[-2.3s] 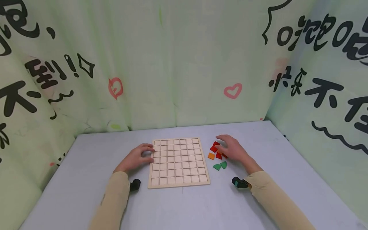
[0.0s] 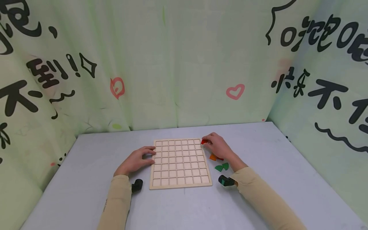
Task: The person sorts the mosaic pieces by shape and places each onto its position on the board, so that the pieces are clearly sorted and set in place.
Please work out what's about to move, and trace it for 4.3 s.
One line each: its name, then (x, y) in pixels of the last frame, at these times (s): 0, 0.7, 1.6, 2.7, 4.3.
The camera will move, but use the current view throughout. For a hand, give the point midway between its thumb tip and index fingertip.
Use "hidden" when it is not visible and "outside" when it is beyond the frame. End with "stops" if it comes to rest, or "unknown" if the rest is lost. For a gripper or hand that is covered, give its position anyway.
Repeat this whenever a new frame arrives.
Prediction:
red square tile: (204, 142) (178, 151) (172, 153) stops
right hand: (208, 141) (182, 150) (176, 152) (177, 152) (212, 144)

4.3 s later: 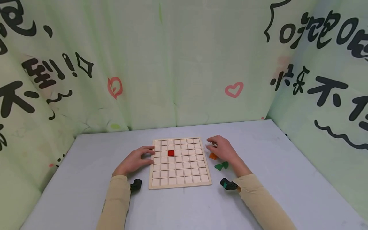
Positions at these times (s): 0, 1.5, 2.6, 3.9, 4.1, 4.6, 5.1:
light orange square tile: hidden hidden (219, 145) (183, 153) (181, 153) (178, 153) (178, 153)
right hand: (211, 143) (226, 148) (220, 145) (185, 152) (184, 152) stops

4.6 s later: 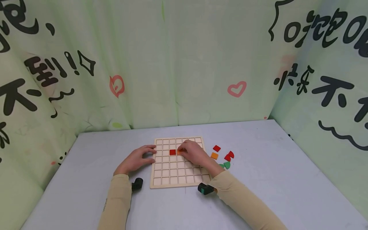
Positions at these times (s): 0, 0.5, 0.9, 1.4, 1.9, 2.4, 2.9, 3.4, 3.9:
right hand: (184, 151) (183, 151) (184, 150) (184, 150) (193, 147) (215, 149) (221, 154) stops

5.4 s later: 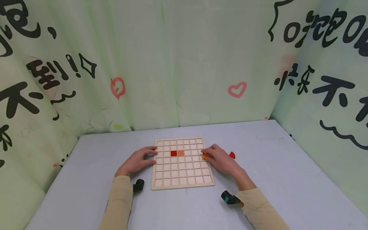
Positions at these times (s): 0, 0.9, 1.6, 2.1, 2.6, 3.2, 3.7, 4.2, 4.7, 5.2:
orange square tile: (205, 156) (195, 154) (189, 152) stops
right hand: (208, 155) (199, 153) (193, 151) (192, 151) (191, 151) (192, 150) (202, 149) (218, 144) (224, 147) (220, 148)

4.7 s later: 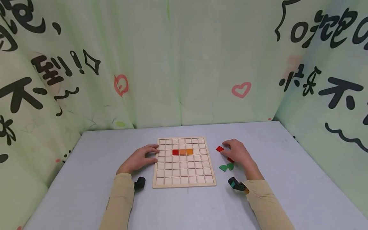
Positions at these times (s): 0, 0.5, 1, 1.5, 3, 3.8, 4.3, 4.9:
red square tile: (220, 149) (218, 149) (216, 151) (217, 151) (204, 149) (197, 150) stops
right hand: (226, 147) (222, 148) (219, 151) (219, 151) (207, 148) (200, 150) stops

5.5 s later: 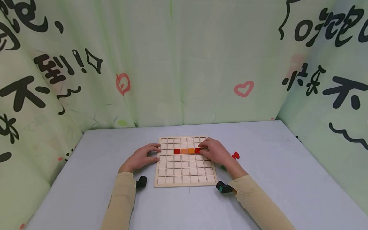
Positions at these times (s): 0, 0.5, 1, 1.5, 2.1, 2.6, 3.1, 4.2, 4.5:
green quarter-circle tile: (223, 167) (223, 167) (223, 167) (223, 167) (223, 167) (223, 166) (222, 164) (203, 158) (189, 157)
right hand: (204, 149) (216, 149) (233, 153) (240, 158) (229, 166) (228, 163) (226, 164) (208, 159) (193, 157)

